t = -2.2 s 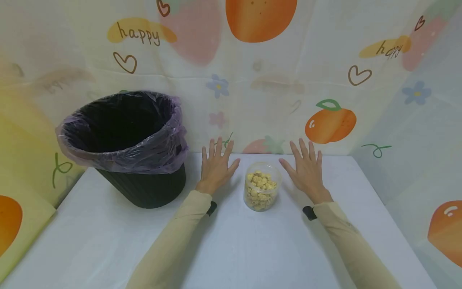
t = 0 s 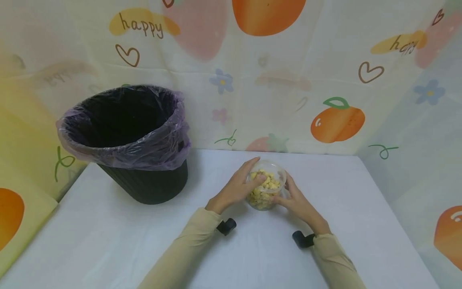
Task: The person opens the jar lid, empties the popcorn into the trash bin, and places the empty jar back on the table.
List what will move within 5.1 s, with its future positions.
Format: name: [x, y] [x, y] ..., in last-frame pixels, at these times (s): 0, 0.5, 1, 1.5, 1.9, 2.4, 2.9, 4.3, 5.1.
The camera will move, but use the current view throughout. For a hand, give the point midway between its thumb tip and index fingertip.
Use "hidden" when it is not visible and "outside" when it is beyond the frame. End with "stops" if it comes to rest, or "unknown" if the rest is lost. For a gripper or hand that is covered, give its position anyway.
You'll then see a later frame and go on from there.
left hand: [259, 166] [264, 172] stops
right hand: [271, 181] [262, 187] stops

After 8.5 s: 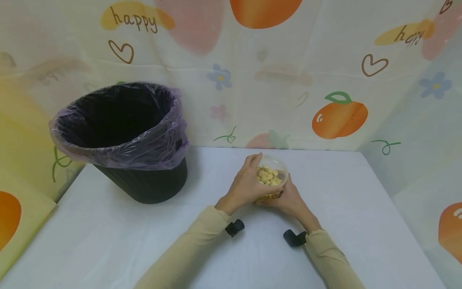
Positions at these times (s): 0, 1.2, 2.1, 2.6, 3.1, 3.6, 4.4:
clear round jar lid: [271, 172] [271, 172] [271, 171] [271, 170] [271, 168] [266, 169] [255, 171]
left hand: [267, 169] [269, 171] [269, 173] [270, 171] [270, 166] [262, 166] [252, 169]

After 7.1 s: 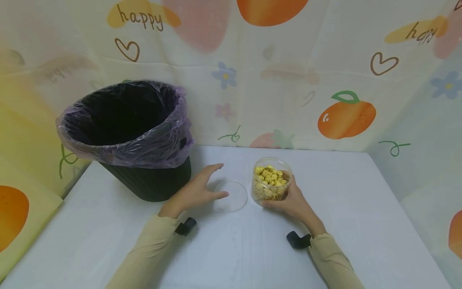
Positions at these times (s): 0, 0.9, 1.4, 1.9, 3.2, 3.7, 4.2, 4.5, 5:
clear plastic jar: [271, 182] [271, 182] [271, 182] hidden [271, 181] [271, 181] [273, 175] [272, 165] [260, 143]
yellow popcorn: [271, 182] [271, 182] [270, 182] hidden [270, 182] [271, 182] [273, 175] [272, 165] [259, 143]
left hand: [221, 178] [210, 162] [184, 149] [130, 130] [76, 122] stops

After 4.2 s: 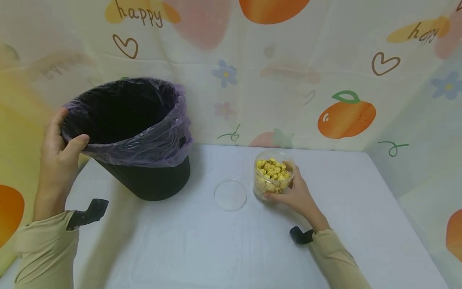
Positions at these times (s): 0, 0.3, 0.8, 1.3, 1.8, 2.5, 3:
clear plastic jar: [273, 175] [271, 165] [260, 143] [237, 116] [212, 94] [180, 76] [167, 77]
yellow popcorn: [273, 175] [271, 165] [259, 143] [237, 117] [215, 97] [184, 80] [170, 83]
right hand: [270, 177] [268, 168] [258, 146] [237, 121] [214, 100] [186, 80] [176, 74]

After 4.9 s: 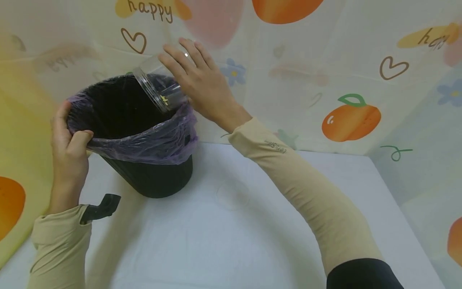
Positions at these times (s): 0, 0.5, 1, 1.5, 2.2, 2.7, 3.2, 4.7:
clear plastic jar: [162, 83] [174, 78] [192, 80] [219, 91] [253, 125] [274, 150] [283, 170] [284, 188]
right hand: [173, 68] [188, 80] [201, 86] [225, 98] [253, 131] [272, 154] [281, 173] [288, 184]

